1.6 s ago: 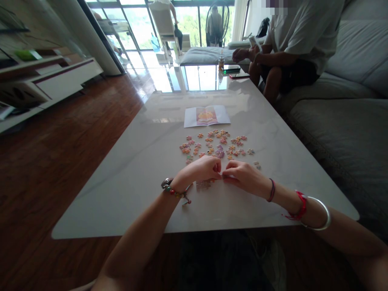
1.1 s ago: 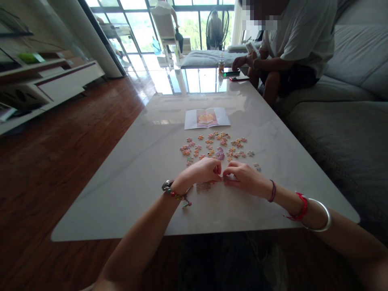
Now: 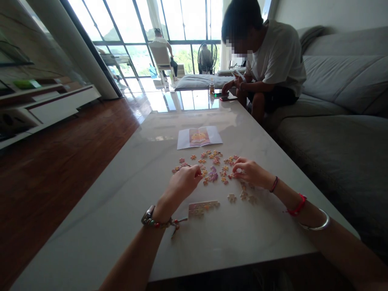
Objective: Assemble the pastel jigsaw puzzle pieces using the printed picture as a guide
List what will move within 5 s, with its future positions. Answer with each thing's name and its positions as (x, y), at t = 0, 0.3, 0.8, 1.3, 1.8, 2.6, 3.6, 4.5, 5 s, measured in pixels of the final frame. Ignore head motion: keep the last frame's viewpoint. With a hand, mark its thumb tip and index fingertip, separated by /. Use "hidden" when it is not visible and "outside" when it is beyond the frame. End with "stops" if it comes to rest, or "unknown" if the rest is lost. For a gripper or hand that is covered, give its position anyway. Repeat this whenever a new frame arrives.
left hand: (201, 177)/(200, 179) (194, 171)/(192, 171) (198, 166)/(197, 165) (191, 151)/(192, 153) (189, 170)/(190, 171) (193, 192)/(193, 195) (138, 162)/(129, 162) (97, 180)/(98, 192) (102, 178)/(98, 193)
right hand: (234, 175)/(233, 175) (231, 176)/(226, 171) (232, 164)/(229, 159) (222, 142)/(219, 140) (224, 155)/(221, 154) (228, 180)/(226, 179) (274, 152)/(285, 153) (276, 157)/(285, 154) (276, 157)/(285, 154)

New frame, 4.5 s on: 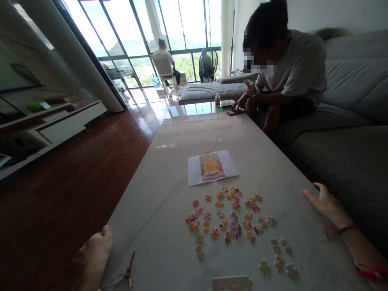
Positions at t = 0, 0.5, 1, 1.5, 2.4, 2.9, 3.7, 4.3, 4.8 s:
printed puzzle picture sheet: (212, 167) (212, 167) (212, 167) (212, 167) (221, 180) (219, 174) (222, 177) stops
left hand: (105, 228)/(106, 240) (110, 227)/(107, 243) (110, 226)/(107, 240) (186, 186)/(190, 176) (197, 204)/(201, 193) (199, 195)/(201, 186) (206, 212)/(211, 198) (211, 226)/(214, 218) (202, 222)/(208, 212)
right hand: (305, 189)/(315, 184) (306, 191)/(315, 185) (304, 190)/(312, 183) (246, 177)/(234, 172) (250, 192)/(240, 187) (248, 185)/(238, 181) (285, 215)/(273, 208) (264, 224)/(257, 224) (276, 217)/(271, 217)

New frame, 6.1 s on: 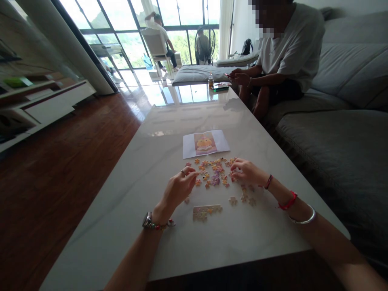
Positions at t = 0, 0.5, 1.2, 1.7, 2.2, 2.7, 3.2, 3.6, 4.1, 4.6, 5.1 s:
pale pastel puzzle piece: (244, 176) (244, 176) (244, 176) (244, 176) (244, 176) (244, 176) (230, 183) (219, 197) (220, 210) stops
left hand: (195, 178)/(199, 175) (194, 179)/(198, 177) (181, 174)/(185, 172) (174, 175)/(177, 175) (186, 196)/(190, 192) (187, 200)/(190, 196) (200, 194)/(200, 192) (218, 200)/(218, 195) (212, 209)/(211, 201) (209, 208)/(209, 207) (209, 206)/(210, 208)
right hand: (233, 173)/(232, 172) (219, 171)/(220, 171) (231, 164)/(231, 166) (252, 173)/(250, 174) (251, 176)/(248, 175) (247, 179)/(244, 180) (234, 187)/(229, 182) (221, 202)/(220, 198) (224, 213)/(224, 211) (226, 211)/(224, 211) (222, 210)/(216, 210)

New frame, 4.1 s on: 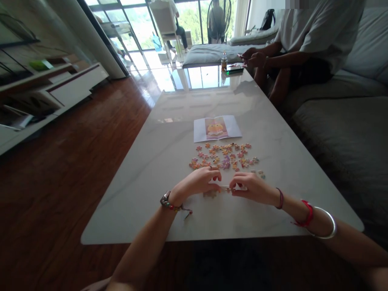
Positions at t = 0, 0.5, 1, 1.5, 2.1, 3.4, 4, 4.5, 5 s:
pale pastel puzzle piece: (229, 190) (230, 190) (228, 191) (226, 192) (226, 192) (229, 191) (234, 172) (231, 177) (231, 177)
left hand: (221, 189)/(221, 182) (219, 188)/(218, 187) (219, 186)/(220, 188) (219, 187)/(220, 188) (219, 186)/(219, 188) (219, 187)/(219, 187) (218, 188)/(218, 188) (194, 159)/(193, 161) (214, 178)/(214, 178)
right hand: (233, 193)/(232, 191) (235, 192)/(233, 192) (232, 190)/(225, 190) (229, 194)/(223, 192) (228, 199)/(226, 196) (230, 192)/(231, 190) (236, 174)/(235, 173) (257, 160)/(254, 158) (244, 188)/(242, 181)

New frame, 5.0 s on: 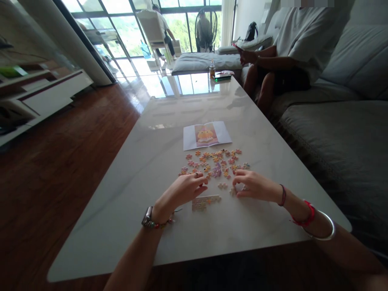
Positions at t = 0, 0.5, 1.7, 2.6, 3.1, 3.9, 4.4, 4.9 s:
mint green puzzle piece: (188, 182) (188, 182) (188, 180) (225, 185) (230, 197) stops
left hand: (205, 188)/(205, 188) (171, 167)/(169, 170) (188, 181)/(190, 180) (225, 188)/(222, 188) (216, 200)/(217, 198) (216, 200)/(215, 196) (215, 200)/(214, 197) (212, 187)/(211, 189)
right hand: (237, 196)/(234, 189) (239, 189)/(237, 188) (237, 180)/(235, 179) (227, 189)/(227, 188) (231, 203)/(227, 199) (233, 200)/(229, 196) (231, 199)/(229, 197) (252, 171)/(249, 170)

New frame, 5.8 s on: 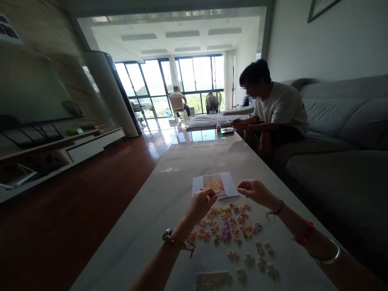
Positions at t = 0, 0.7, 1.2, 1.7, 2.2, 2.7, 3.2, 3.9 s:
pale blue-pink puzzle piece: (262, 264) (262, 264) (262, 264) (264, 282) outside stops
pale pinkish puzzle piece: (273, 272) (273, 272) (273, 272) (273, 272) (273, 272) (273, 272) (281, 273) (271, 289)
left hand: (216, 198)/(215, 201) (213, 222)/(212, 225) (212, 275)/(212, 277) (223, 289)/(226, 285) outside outside outside/(239, 285) (231, 266)/(242, 264)
right hand: (237, 191)/(238, 193) (246, 207)/(246, 207) (276, 254)/(269, 245) (268, 283)/(262, 277) outside (279, 276)/(276, 268) (282, 279)/(279, 276) outside/(269, 288)

